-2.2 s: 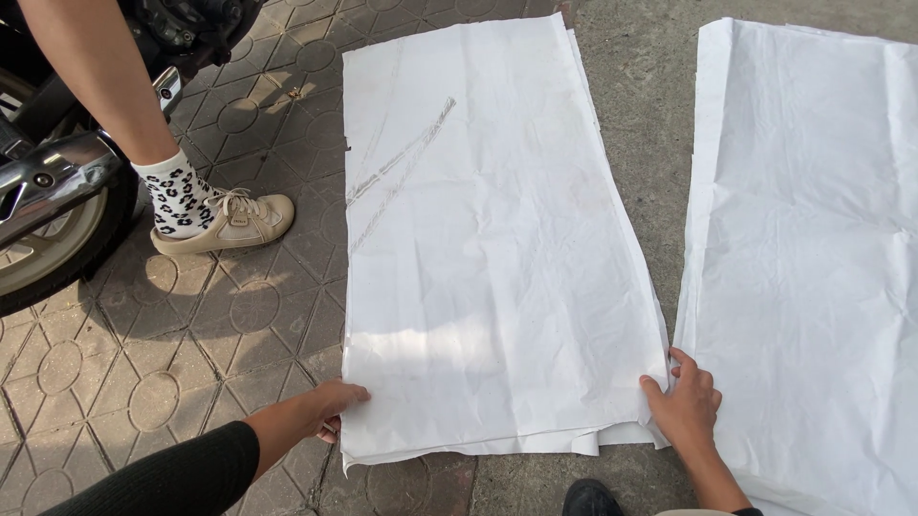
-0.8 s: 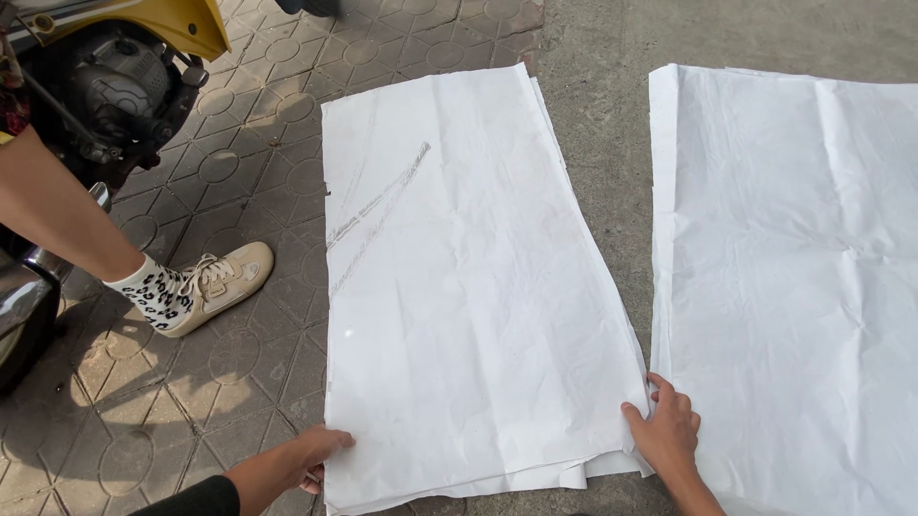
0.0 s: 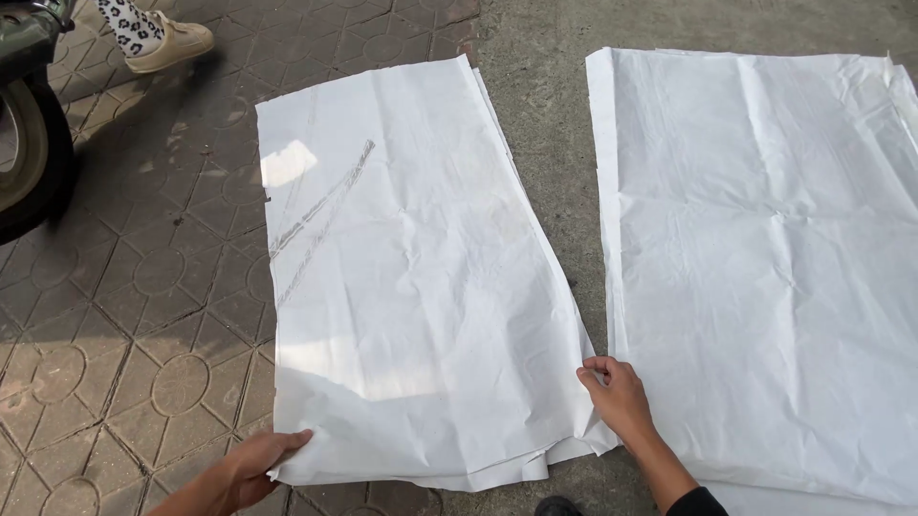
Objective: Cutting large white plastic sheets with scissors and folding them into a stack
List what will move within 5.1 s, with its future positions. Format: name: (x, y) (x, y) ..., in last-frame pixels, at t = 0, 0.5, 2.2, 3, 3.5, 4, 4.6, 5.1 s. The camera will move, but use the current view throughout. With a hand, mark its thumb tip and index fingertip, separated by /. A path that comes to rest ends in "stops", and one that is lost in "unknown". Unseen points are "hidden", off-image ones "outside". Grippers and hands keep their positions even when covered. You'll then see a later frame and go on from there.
white plastic sheets with dark scuff marks: (419, 284) (394, 290) hidden (764, 270) (778, 261) (759, 265) (750, 252) (758, 262)
left hand: (310, 433)/(317, 428) (270, 457)/(270, 451) unknown
right hand: (582, 371)/(588, 363) (566, 384)/(569, 384) unknown

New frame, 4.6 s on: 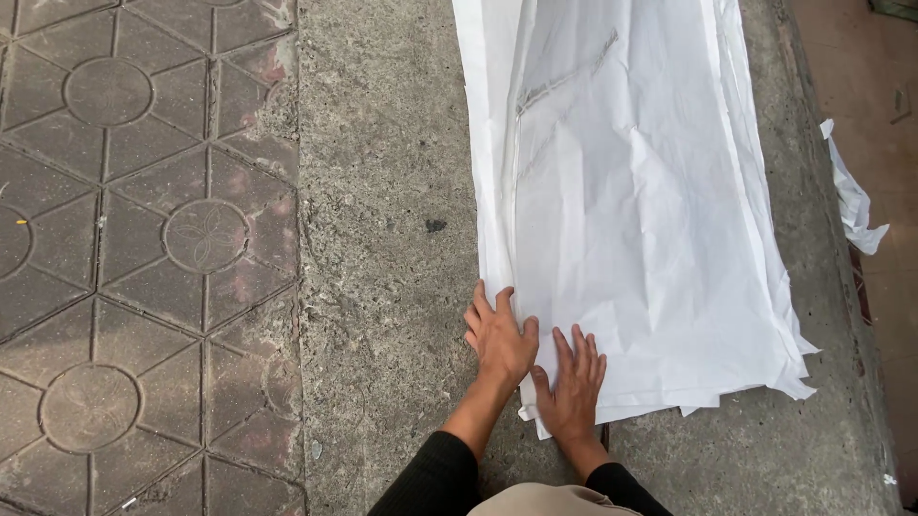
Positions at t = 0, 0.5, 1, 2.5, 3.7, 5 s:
white plastic sheets with dark scuff marks: (631, 201) (637, 210) (637, 210) (609, 187) (644, 212) (645, 222)
left hand: (530, 319)/(508, 290) (534, 300)/(472, 277) (535, 297)/(480, 277) (536, 318)/(529, 309) (593, 337)/(558, 314) (561, 337)/(556, 337)
right hand: (536, 365)/(554, 331) (544, 366)/(556, 334) (545, 368)/(559, 336) (544, 364)/(552, 333) (538, 393)/(574, 363) (553, 393)/(568, 357)

